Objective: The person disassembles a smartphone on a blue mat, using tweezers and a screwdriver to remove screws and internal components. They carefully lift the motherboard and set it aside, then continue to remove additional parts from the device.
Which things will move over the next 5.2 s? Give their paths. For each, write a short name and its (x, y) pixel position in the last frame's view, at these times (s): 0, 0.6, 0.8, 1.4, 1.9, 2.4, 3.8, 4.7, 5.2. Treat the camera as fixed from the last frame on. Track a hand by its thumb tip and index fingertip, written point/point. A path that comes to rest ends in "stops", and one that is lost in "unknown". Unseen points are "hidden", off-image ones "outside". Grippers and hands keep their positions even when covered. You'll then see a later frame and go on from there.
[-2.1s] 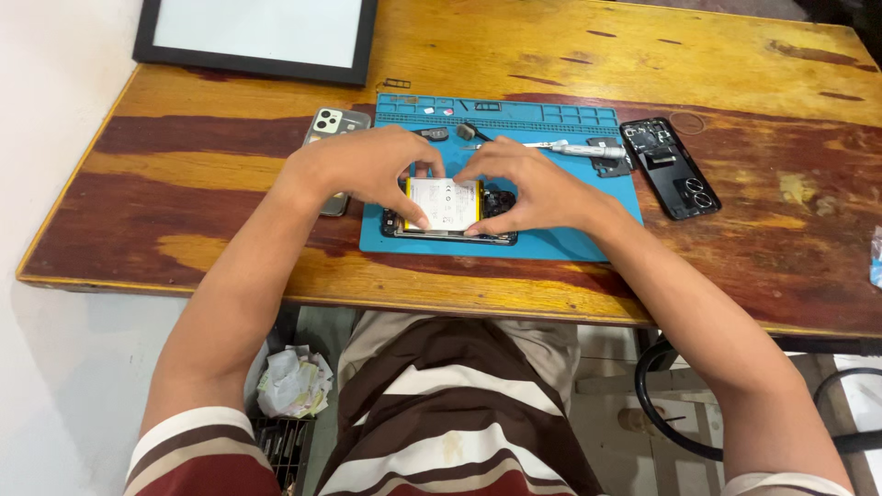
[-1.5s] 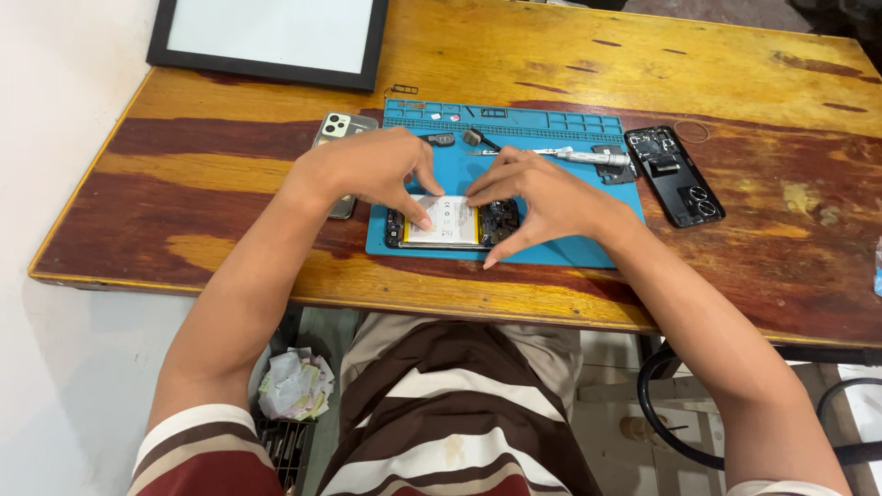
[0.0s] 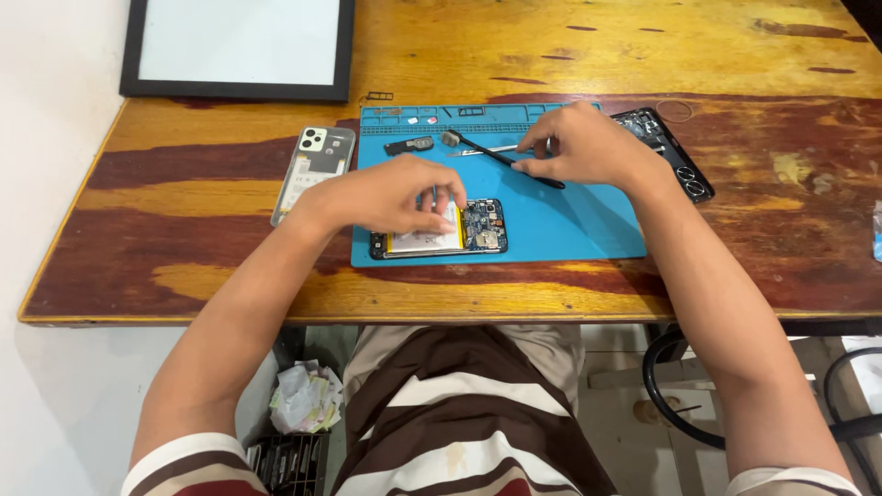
white phone battery with yellow edges: (425, 234) (423, 237) (427, 236) (435, 218) (433, 202) (429, 204) (435, 205) stops
opened smartphone with exposed motherboard: (455, 230) (456, 230) (458, 230) (455, 219) (455, 205) (453, 207) (456, 208) stops
slim metal tweezers: (493, 149) (495, 149) (495, 152) (485, 159) (507, 111) (486, 198) (492, 198) (531, 169) (581, 120)
black cleaning brush: (504, 160) (504, 160) (504, 160) (504, 160) (504, 160) (504, 160) (504, 160) (497, 164) (537, 164)
left hand: (448, 235)/(455, 211) (436, 248)/(451, 217) (444, 254)/(451, 223) (443, 245)/(458, 213) (438, 232)/(460, 202) (437, 218)/(457, 187) (435, 231)/(427, 196) (440, 231)/(466, 202) (441, 233)/(465, 202)
right hand: (523, 171)/(524, 151) (525, 150)/(516, 139) (527, 153)/(525, 144) (523, 150)/(524, 144) (551, 110)/(556, 103) (517, 187)/(540, 180) (513, 197)/(522, 197) (538, 193)/(538, 174) (585, 138)/(574, 149)

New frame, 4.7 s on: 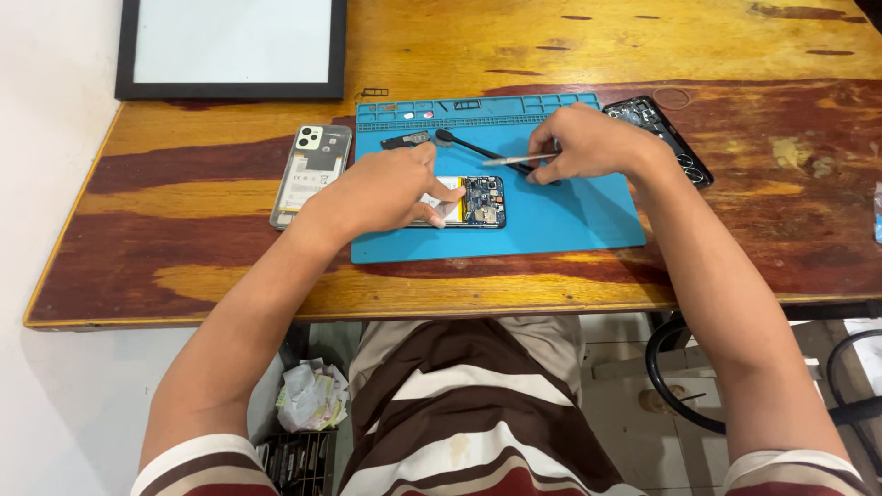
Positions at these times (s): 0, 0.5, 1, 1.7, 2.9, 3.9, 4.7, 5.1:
slim metal tweezers: (521, 158) (573, 106) (550, 133) (522, 161) (572, 129) (569, 135) (555, 139) (517, 157)
black cleaning brush: (492, 156) (532, 154) (514, 167) (491, 183) (539, 162) (533, 170) (519, 171) (493, 176)
left hand: (437, 226)/(463, 196) (438, 228)/(461, 196) (437, 229)/(458, 197) (441, 229)/(437, 186) (444, 225)/(471, 196) (440, 229)/(459, 198) (439, 222)/(460, 191) (437, 223)/(467, 202)
right hand: (535, 184)/(535, 165) (580, 125)/(570, 137) (544, 158)/(564, 170) (519, 178)/(536, 194) (568, 153)/(596, 165) (568, 160)/(596, 171) (552, 165)/(587, 175) (518, 173)/(547, 190)

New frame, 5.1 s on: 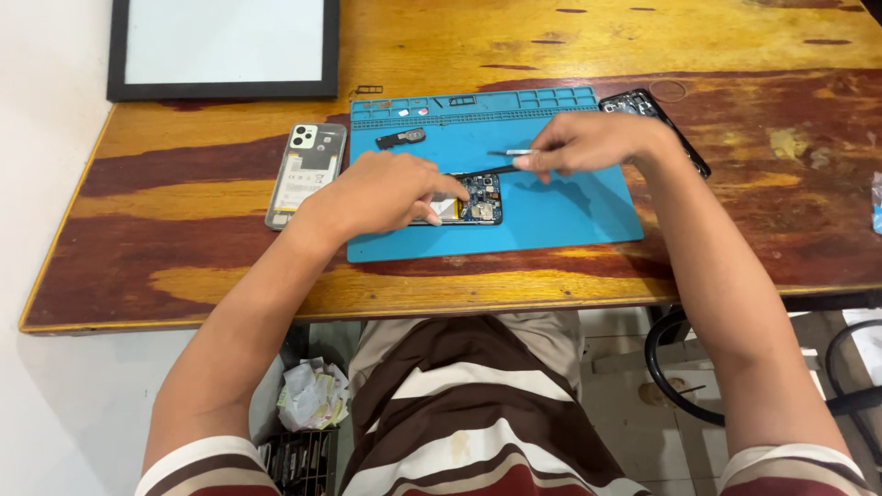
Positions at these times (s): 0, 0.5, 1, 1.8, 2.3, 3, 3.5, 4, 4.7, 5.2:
slim metal tweezers: (517, 152) (530, 106) (490, 195) (492, 203) (491, 203) (547, 110) (565, 100) (559, 100) (553, 113) (544, 170)
black cleaning brush: (493, 171) (506, 142) (496, 139) (496, 139) (496, 139) (496, 139) (496, 139) (496, 140) (523, 136) (524, 191)
left hand: (437, 219)/(467, 197) (436, 221)/(465, 180) (437, 223)/(467, 183) (436, 223)/(466, 185) (435, 224)/(465, 184) (412, 267)/(447, 148) (407, 260)/(433, 160) (414, 257)/(432, 164) (447, 235)/(456, 202) (445, 233)/(451, 207)
right hand: (518, 168)/(548, 185) (534, 120)/(537, 102) (516, 190)/(507, 186) (508, 208)/(522, 204) (504, 207)/(519, 203) (551, 121)/(557, 111) (552, 106)/(559, 97) (539, 122)/(549, 100) (550, 132)/(563, 155) (546, 196)/(570, 199)

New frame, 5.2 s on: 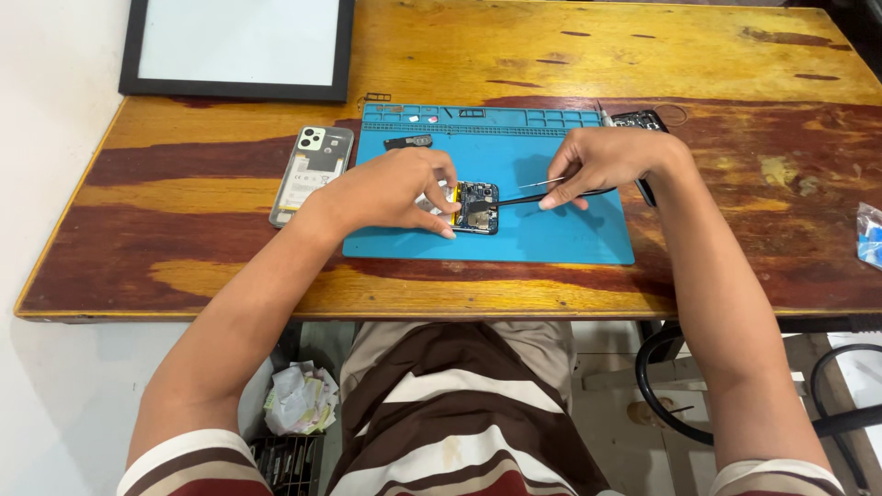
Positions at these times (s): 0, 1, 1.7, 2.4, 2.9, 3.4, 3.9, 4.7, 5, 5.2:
slim metal tweezers: (544, 182) (505, 191) (532, 166) (511, 168) (523, 185) (550, 169) (503, 184) (520, 192) (512, 186) (513, 188)
black cleaning brush: (526, 200) (481, 206) (496, 186) (483, 184) (496, 204) (522, 194) (479, 203) (496, 208) stops
left hand: (447, 239)/(454, 213) (446, 241)/(413, 213) (447, 240)/(421, 208) (444, 242)/(417, 206) (445, 242)/(416, 208) (446, 240)/(416, 203) (445, 240)/(414, 206) (447, 242)/(460, 206) (454, 234)/(458, 199) (453, 235)/(457, 199)
right hand: (546, 208)/(569, 211) (494, 211)/(526, 215) (519, 190)/(542, 200) (501, 189)/(526, 195) (515, 207)/(550, 217) (543, 201)/(580, 203) (495, 205)/(524, 211) (513, 209)/(547, 225) (512, 203)/(550, 226) (517, 206)/(555, 227)

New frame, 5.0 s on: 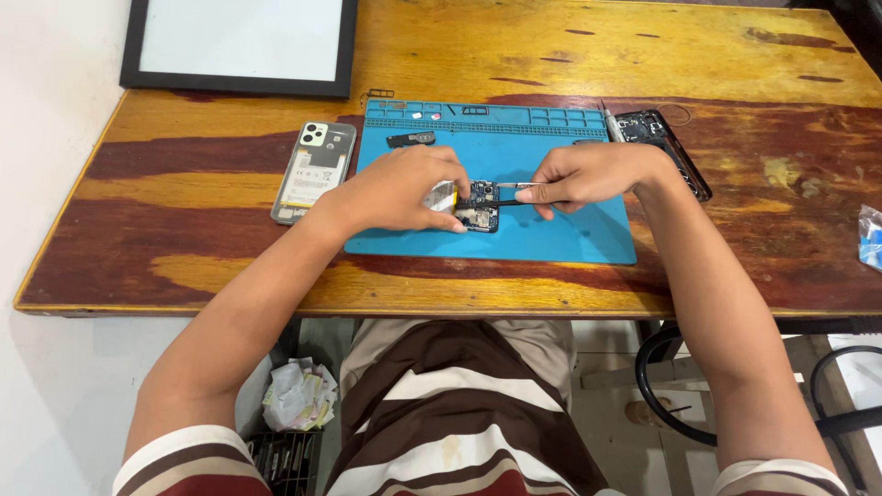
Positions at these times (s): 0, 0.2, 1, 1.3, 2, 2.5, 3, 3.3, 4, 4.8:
slim metal tweezers: (517, 185) (519, 186) (542, 172) (521, 190) (552, 174) (551, 165) (568, 159) (525, 169) (559, 151) (554, 146)
black cleaning brush: (504, 203) (505, 206) (519, 194) (502, 206) (519, 202) (519, 195) (537, 191) (500, 193) (531, 180) (522, 168)
left hand: (459, 232)/(463, 197) (458, 233)/(462, 197) (450, 231)/(457, 223) (444, 233)/(454, 229) (446, 235)/(431, 218) (446, 234)/(434, 217) (449, 232)/(435, 213) (451, 233)/(440, 212) (453, 234)/(437, 217) (455, 236)/(448, 185)
right hand: (517, 201)/(554, 225) (522, 205)/(559, 226) (538, 189)/(575, 211) (519, 208)/(554, 225) (541, 205)/(563, 214) (543, 197)/(568, 203) (559, 191)/(589, 198) (520, 194)/(547, 205) (551, 184)/(588, 191) (540, 170)/(574, 182)

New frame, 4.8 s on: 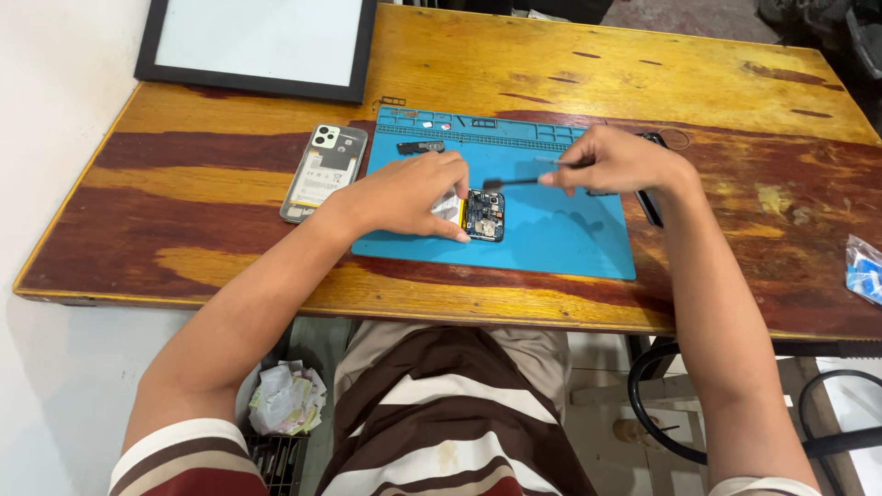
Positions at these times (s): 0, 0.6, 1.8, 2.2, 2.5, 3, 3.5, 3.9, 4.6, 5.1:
white phone battery with yellow edges: (446, 208) (442, 209) (437, 215) (434, 216) (437, 217) (434, 218) (438, 220) stops
slim metal tweezers: (558, 163) (582, 140) (544, 165) (501, 192) stops
black cleaning brush: (528, 182) (550, 152) (501, 180) stops
left hand: (459, 245)/(455, 195) (458, 249)/(451, 190) (449, 257)/(452, 196) (445, 259)/(463, 207) (448, 257)/(462, 210) (440, 253)/(459, 227) (440, 253)/(468, 232) (443, 248)/(460, 230) stops
right hand: (544, 185)/(575, 199) (565, 160)/(586, 172) (540, 181)/(551, 172) (505, 205)/(509, 201) stops

